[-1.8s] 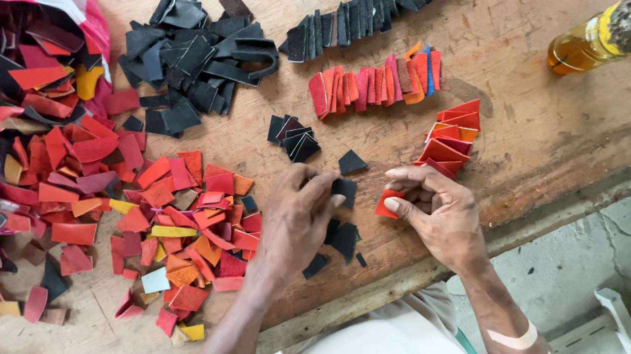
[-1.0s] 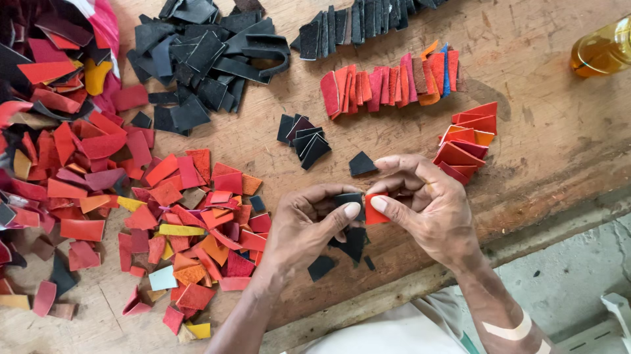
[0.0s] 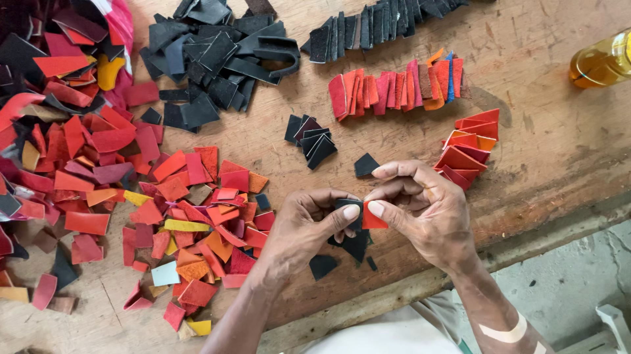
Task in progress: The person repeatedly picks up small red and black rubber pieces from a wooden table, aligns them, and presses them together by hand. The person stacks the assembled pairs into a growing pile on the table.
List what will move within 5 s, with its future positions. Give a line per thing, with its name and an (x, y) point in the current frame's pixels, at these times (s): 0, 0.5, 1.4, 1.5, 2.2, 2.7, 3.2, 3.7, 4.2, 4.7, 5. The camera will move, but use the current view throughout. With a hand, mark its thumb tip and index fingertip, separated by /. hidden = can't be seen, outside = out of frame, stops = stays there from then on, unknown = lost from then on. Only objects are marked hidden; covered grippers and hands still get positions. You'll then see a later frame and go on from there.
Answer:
red rubber piece: (374, 215) (373, 222) (379, 220) (379, 221) (379, 212) (378, 207) (380, 210) (372, 220) (375, 263) hidden hidden
black rubber piece: (349, 211) (349, 216) (353, 218) (353, 218) (354, 209) (353, 204) (355, 209) (350, 218) (355, 271) hidden hidden
left hand: (355, 210)/(362, 206) (356, 216)/(361, 210) (358, 218)/(365, 215) (360, 218)/(366, 212) (358, 219)/(361, 198) (358, 212)/(361, 204) (362, 219)/(365, 202) (360, 216)/(353, 209) (321, 216)/(321, 196) (308, 197)/(304, 181) (292, 190)/(285, 176)
right hand: (376, 206)/(379, 173) (375, 210)/(379, 187) (382, 220)/(378, 210) (378, 220)/(377, 211) (380, 225)/(373, 211) (377, 216)/(374, 204) (379, 213)/(368, 204) (373, 226)/(369, 207) (376, 270)/(368, 256) (478, 199)/(479, 182) (450, 202)/(452, 184)

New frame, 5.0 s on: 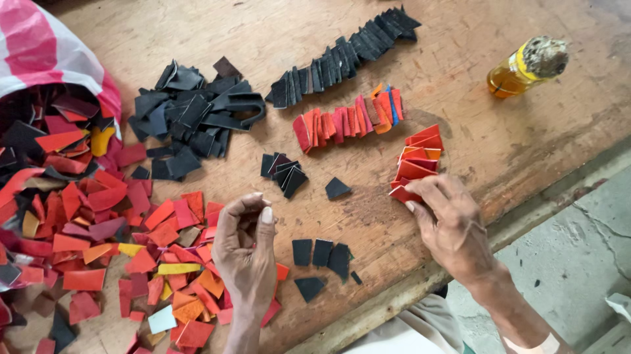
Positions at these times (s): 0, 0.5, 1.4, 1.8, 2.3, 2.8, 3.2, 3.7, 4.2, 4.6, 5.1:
red rectangular rubber piece: (403, 194) (403, 223) (378, 224) (380, 225) (379, 223) (366, 228) (345, 232) (338, 231) (337, 233) (340, 239) (340, 241)
black tapered rubber piece: (302, 252) (302, 252) (302, 252) (302, 252) (302, 247) (292, 233) (311, 233) (316, 235) (318, 234) (322, 240) (323, 245)
left hand: (268, 213)/(261, 201) (238, 211)/(228, 204) (256, 207)/(251, 197) (278, 230)/(284, 212) (298, 256)/(291, 244) (297, 239)/(295, 221) (314, 243)/(314, 224) (323, 243)/(319, 224) (323, 241)/(324, 222) (324, 233)/(332, 227) (321, 235)/(332, 230)
right hand: (411, 205)/(408, 188) (416, 223)/(411, 215) (390, 221)/(385, 206) (387, 231)/(390, 208) (386, 229)/(384, 203) (373, 237)/(370, 207) (353, 243)/(349, 211) (345, 241)/(342, 210) (344, 242)/(340, 212) (340, 233)/(340, 220) (336, 234)/(335, 221)

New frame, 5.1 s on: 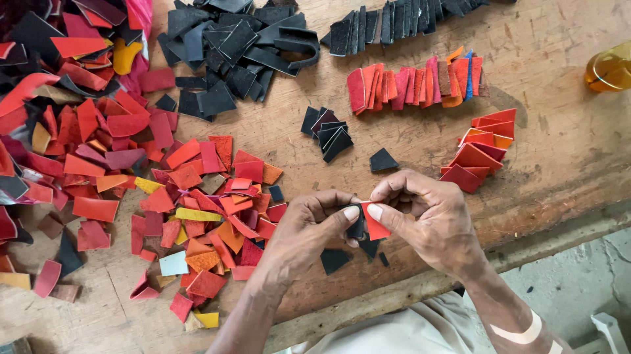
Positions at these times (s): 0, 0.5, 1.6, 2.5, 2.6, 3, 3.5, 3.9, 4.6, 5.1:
red rectangular rubber piece: (376, 220) (371, 215) (375, 205) (376, 199) (376, 199) (373, 201) (363, 199) (375, 199) (372, 193) (378, 210)
black tapered rubber piece: (355, 221) (354, 215) (354, 204) (354, 198) (355, 197) (352, 199) (344, 194) (354, 196) (352, 191) (356, 210)
left hand: (357, 210)/(367, 207) (355, 204)/(362, 200) (357, 214)/(363, 199) (363, 210)/(367, 195) (363, 212)/(364, 197) (356, 207)/(362, 204) (352, 205)/(353, 197) (357, 213)/(357, 198) (354, 208)/(357, 194) (370, 212)/(366, 210)
right hand: (374, 213)/(375, 199) (372, 207)/(379, 187) (378, 217)/(373, 205) (378, 207)/(371, 198) (379, 206)/(373, 198) (376, 206)/(373, 207) (363, 201)/(362, 198) (375, 217)/(370, 199) (375, 208)/(365, 197) (375, 227)/(372, 212)

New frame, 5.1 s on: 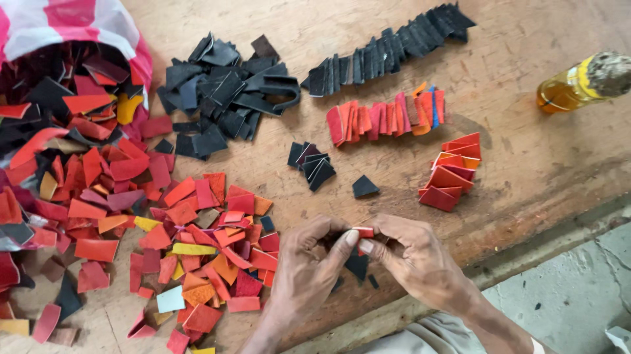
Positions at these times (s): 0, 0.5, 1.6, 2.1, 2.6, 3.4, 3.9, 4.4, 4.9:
red rectangular rubber piece: (363, 233) (416, 240) hidden hidden hidden hidden hidden hidden hidden
black tapered rubber piece: (341, 234) (400, 247) hidden hidden hidden hidden hidden hidden hidden
dark red rubber piece: (438, 199) (438, 199) (450, 233) (428, 227) (395, 223) (412, 220) (399, 221) (396, 231) (390, 238)
black angular rubber piece: (357, 266) (357, 266) (357, 266) (357, 266) (357, 266) (357, 266) (357, 266) (362, 257) (360, 235)
small black rectangular rubber piece: hidden (344, 253) (344, 253) (333, 238) (333, 231) (333, 231) (333, 231) hidden hidden
black wedge-shaped rubber piece: (321, 174) (321, 174) (321, 174) (321, 174) (326, 171) (327, 209) (333, 217) (367, 211) (367, 211)
left hand: (354, 235)/(351, 234) (325, 219)/(321, 210) (330, 245)/(331, 230) (330, 239)/(323, 227) (310, 189)/(322, 158) (320, 217)/(316, 206) (331, 217)/(331, 200) (365, 262)/(357, 246) (368, 240)/(367, 222)
right hand: (362, 249)/(358, 235) (422, 240)/(409, 224) (457, 238)/(454, 229) (433, 234)/(430, 215) (401, 226)/(396, 205) (418, 221)/(414, 202) (407, 230)/(402, 201) (405, 240)/(398, 210) (398, 244)/(394, 224)

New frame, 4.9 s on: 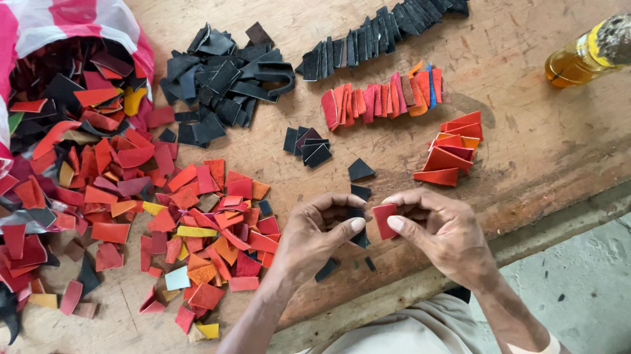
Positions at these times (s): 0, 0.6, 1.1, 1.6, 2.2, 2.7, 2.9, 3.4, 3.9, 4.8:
dark red rubber piece: (385, 220) (376, 220) (379, 226) (377, 226) (381, 215) (379, 214) (378, 214) (373, 206) stops
black angular rubber piece: (356, 218) (356, 221) (360, 228) (359, 227) (356, 215) (356, 213) (355, 213) (352, 206) stops
right hand: (394, 226)/(390, 207) (380, 219)/(378, 205) (381, 216)/(379, 212) (375, 215)/(375, 213) (386, 219)/(378, 207) (384, 217)/(377, 207) (380, 218)/(376, 208) (376, 223)/(371, 206) (376, 218)/(369, 201) (370, 219)/(365, 204)

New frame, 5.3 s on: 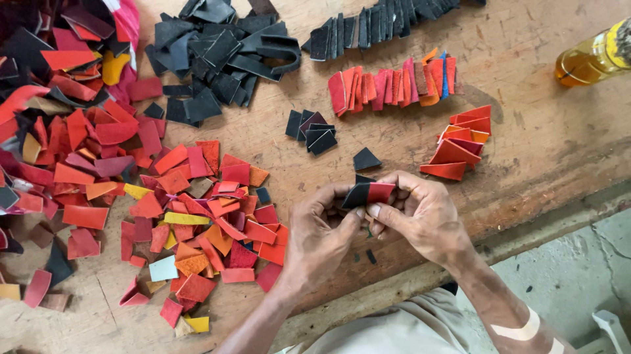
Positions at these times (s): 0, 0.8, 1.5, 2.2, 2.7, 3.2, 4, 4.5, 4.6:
dark red rubber piece: (381, 193) (381, 207) (381, 243) hidden hidden hidden hidden hidden hidden
black angular rubber piece: (356, 195) (360, 202) (361, 248) hidden hidden hidden hidden hidden hidden
orange-red tapered rubber piece: (444, 170) (444, 170) (444, 170) (436, 172) (440, 201) (407, 189) (400, 187) (402, 190) (406, 200)
left hand: (359, 210)/(362, 192) (363, 211)/(368, 204) (359, 213)/(353, 205) (274, 172)/(277, 170) (299, 170)/(296, 167) (338, 198)/(363, 166) (306, 154)/(311, 139) (317, 147)/(315, 145) (317, 154)/(315, 147)
right hand: (371, 210)/(368, 196) (380, 209)/(370, 208) (381, 243)/(371, 233) (446, 177)/(446, 167) (449, 208)/(450, 196) (419, 204)/(414, 179) (409, 198)/(404, 176) (413, 201)/(409, 179) (420, 214)/(413, 190)

